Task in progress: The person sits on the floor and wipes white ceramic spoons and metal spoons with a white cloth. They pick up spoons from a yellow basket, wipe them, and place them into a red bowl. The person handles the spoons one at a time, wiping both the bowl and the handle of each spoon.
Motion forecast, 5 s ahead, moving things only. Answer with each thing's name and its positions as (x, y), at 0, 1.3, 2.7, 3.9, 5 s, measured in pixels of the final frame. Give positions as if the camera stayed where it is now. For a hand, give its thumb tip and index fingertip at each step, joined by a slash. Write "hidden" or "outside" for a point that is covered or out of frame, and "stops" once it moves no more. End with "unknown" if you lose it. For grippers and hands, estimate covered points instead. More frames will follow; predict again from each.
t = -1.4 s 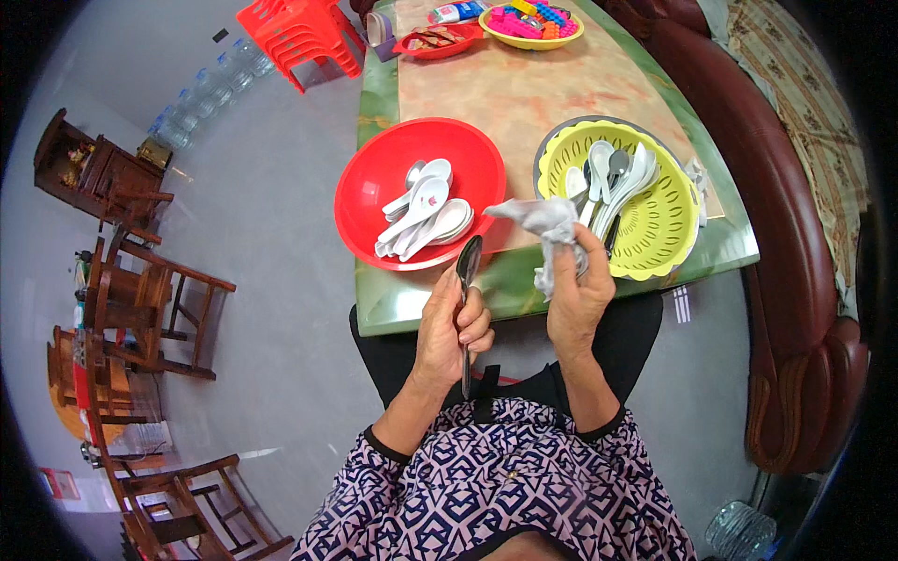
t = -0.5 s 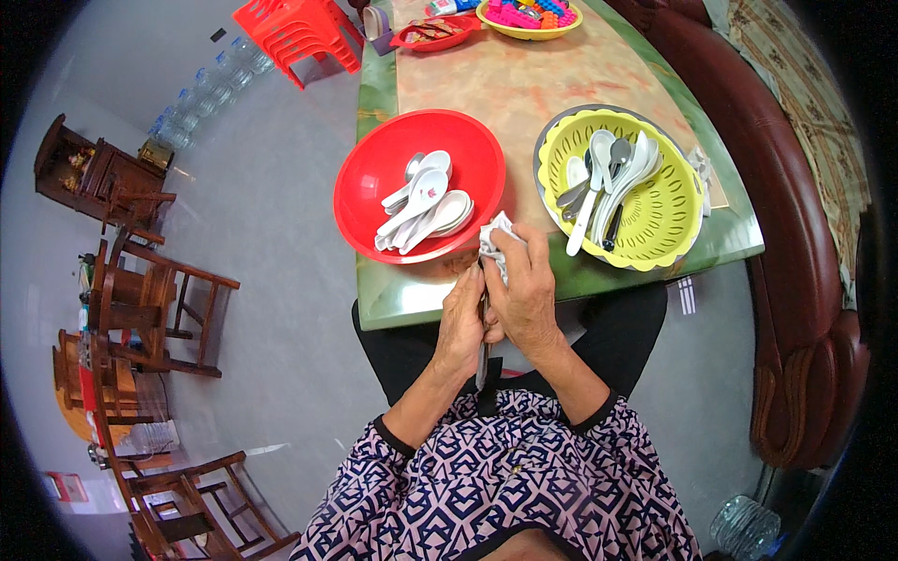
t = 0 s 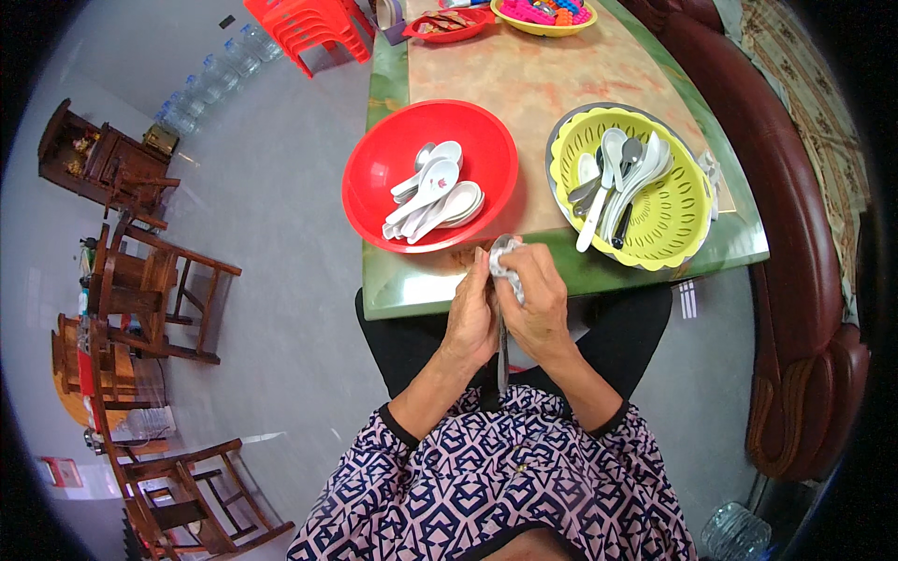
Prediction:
long metal spoon: (500, 309) (476, 272) (453, 282) (474, 258) (501, 292)
white cloth: (505, 264) (510, 317) (504, 352) (509, 317) (531, 253)
left hand: (474, 252)/(509, 243) (451, 218)/(476, 239) (419, 214)/(454, 236) (474, 249)/(494, 271) (503, 311)/(507, 335)
right hand: (505, 276)/(506, 263) (498, 324)/(506, 307) (495, 355)/(505, 339) (498, 318)/(502, 307) (524, 266)/(520, 250)

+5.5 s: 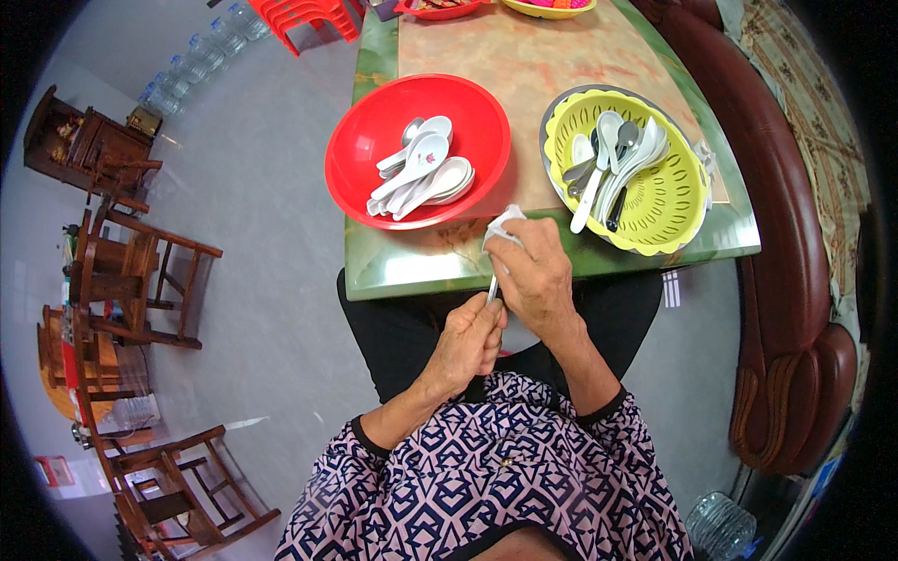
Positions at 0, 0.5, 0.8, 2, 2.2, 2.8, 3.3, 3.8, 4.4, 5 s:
long metal spoon: (494, 285) (487, 279) (496, 272) (499, 272) (493, 282) (484, 261) (477, 243) (481, 237) (465, 257) (483, 271)
white cloth: (505, 227) (512, 258) (501, 276) (526, 244) (503, 241) (480, 250) (491, 243) (482, 244) (485, 282) (491, 280)
left hand: (497, 301)/(500, 325) (488, 296)/(495, 321) (489, 293)/(500, 318) (492, 294)/(495, 290) (485, 298)/(481, 290) (479, 291)/(475, 281) (470, 273)/(474, 270) (484, 286)/(472, 257) (441, 206)/(439, 241) (461, 228)/(463, 244)
right hand: (501, 258)/(497, 243) (517, 228)/(499, 219) (509, 260)/(485, 249) (513, 258)/(521, 226) (502, 248)/(505, 222) (481, 254)/(482, 232) (493, 225)/(475, 213) (472, 245)/(455, 249) (469, 274)/(469, 292) (474, 265)/(467, 285)

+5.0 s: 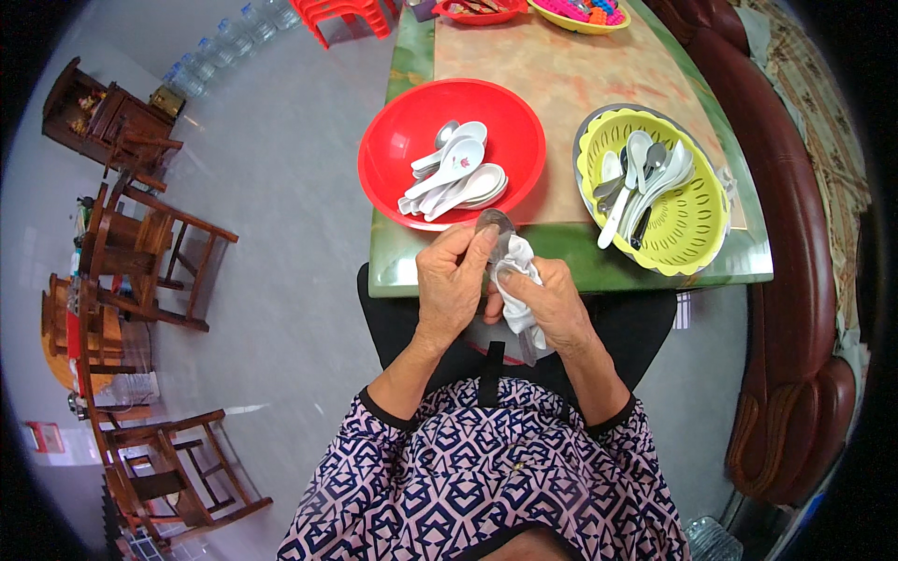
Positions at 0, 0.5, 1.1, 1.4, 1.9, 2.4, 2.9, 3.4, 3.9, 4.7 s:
long metal spoon: (511, 278) (493, 260) (462, 233) (438, 209) (401, 154) (420, 146) (429, 160) hidden hidden hidden
white cloth: (518, 288) (519, 321) (532, 273) (526, 259) (529, 238) (556, 247) stops
small plain white spoon: (638, 154) (638, 154) (638, 154) (638, 154) (638, 154) (638, 154) (638, 154) (638, 154) (635, 155) (604, 128)
left hand: (493, 233)/(493, 249) (474, 231)/(481, 237) (468, 236)/(475, 253) (447, 210)/(449, 231) (409, 156)/(397, 172) (424, 148)/(413, 158) (413, 152)/(408, 157) (588, 177)/(581, 170) (640, 183)/(615, 176) (608, 144)/(595, 149)
right hand: (503, 272)/(493, 291) (505, 316)/(499, 327) (531, 288)/(536, 268) (535, 276)/(527, 249) (524, 264)/(525, 229) (457, 247)/(453, 221) (473, 251)/(469, 229) (549, 280)/(557, 268) (570, 288)/(580, 281) (557, 293)/(566, 277)

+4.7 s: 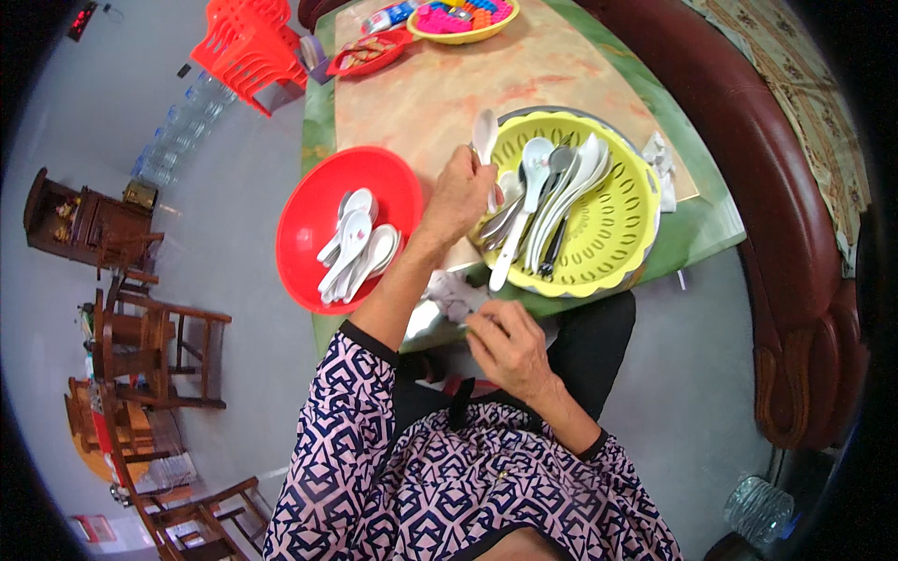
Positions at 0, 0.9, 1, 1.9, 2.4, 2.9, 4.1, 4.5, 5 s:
white cloth: (453, 295) (436, 280) (429, 292) (400, 348) (391, 323) (402, 346) (396, 324) (390, 333) (410, 312)
small plain white spoon: (485, 151) (384, 331) (381, 330) (405, 321) (404, 305) (407, 310) (410, 356) (404, 357) (417, 360)
left hand: (493, 168)/(484, 176) (391, 343)/(402, 326) (388, 344)/(396, 320) (377, 325)/(417, 316) (369, 320)/(417, 309) (367, 318)/(416, 299) (401, 329)/(430, 346) (397, 327)/(425, 339) (402, 333)/(432, 332)
right hand: (474, 338)/(475, 322) (447, 301)/(437, 277) (445, 301)/(435, 282) (419, 355)/(403, 338) (413, 338)/(399, 320) (422, 358)/(406, 344) (406, 323)/(396, 292) (409, 339)/(400, 304) (414, 297)/(409, 290)

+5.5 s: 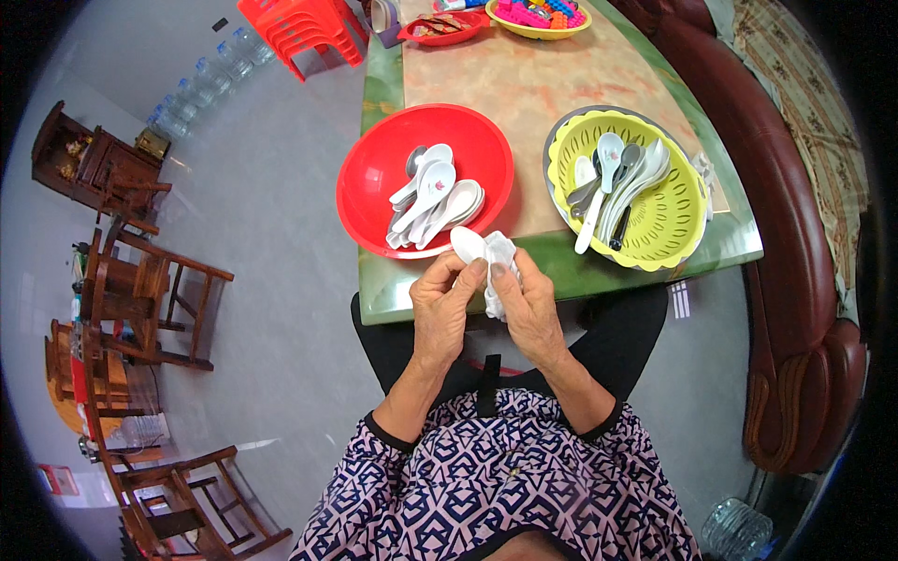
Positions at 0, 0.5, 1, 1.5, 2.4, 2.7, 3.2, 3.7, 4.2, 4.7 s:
white cloth: (500, 271) (507, 293) (504, 291) (513, 299) (512, 316) (501, 302) (495, 314) (502, 321) (517, 279) (507, 268)
small plain white spoon: (476, 258) (474, 263) (462, 259) (453, 274) (465, 264) (473, 265) (465, 267) (468, 254) (495, 286) (492, 288)
left hand: (480, 265)/(484, 272) (484, 256)/(477, 241) (456, 252)/(459, 224) (450, 248)/(461, 234) (458, 237)/(466, 248) (470, 244)/(477, 251) (464, 241)/(472, 247) (476, 263)/(488, 284) (499, 298)/(503, 321) (492, 299)/(497, 320)
right hand: (497, 267)/(487, 262) (506, 300)/(502, 277) (506, 302)/(497, 279) (520, 278)/(501, 275) (500, 306)/(492, 302) (489, 292)/(481, 291) (485, 298)/(479, 305) (499, 309)/(501, 302) (502, 273)/(511, 243) (501, 272)/(504, 255)

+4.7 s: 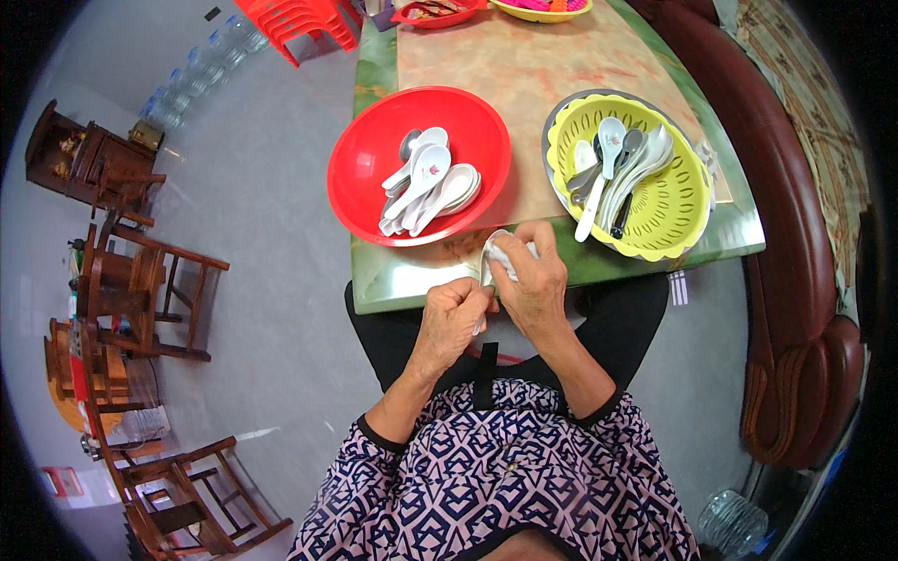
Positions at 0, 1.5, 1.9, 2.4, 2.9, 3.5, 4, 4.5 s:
white cloth: (502, 255) (496, 258) (484, 290) (497, 301) (512, 254) (495, 227) (489, 233) (489, 233)
small plain white spoon: (487, 276) (489, 273) (482, 253) (435, 191) (445, 182) (453, 188) stops
left hand: (487, 288)/(492, 310) (478, 280)/(493, 308) (474, 269)/(486, 293) (430, 206)/(420, 226) (440, 195)/(430, 196) (449, 202)/(446, 189) (562, 210)/(563, 197) (575, 208)/(578, 190)
right hand: (497, 260)/(500, 242) (507, 240)/(479, 239) (486, 274)/(493, 274) (495, 298)/(505, 296) (513, 259)/(521, 254) (491, 251)/(503, 219) (610, 192)/(621, 185) (606, 183)/(612, 177)

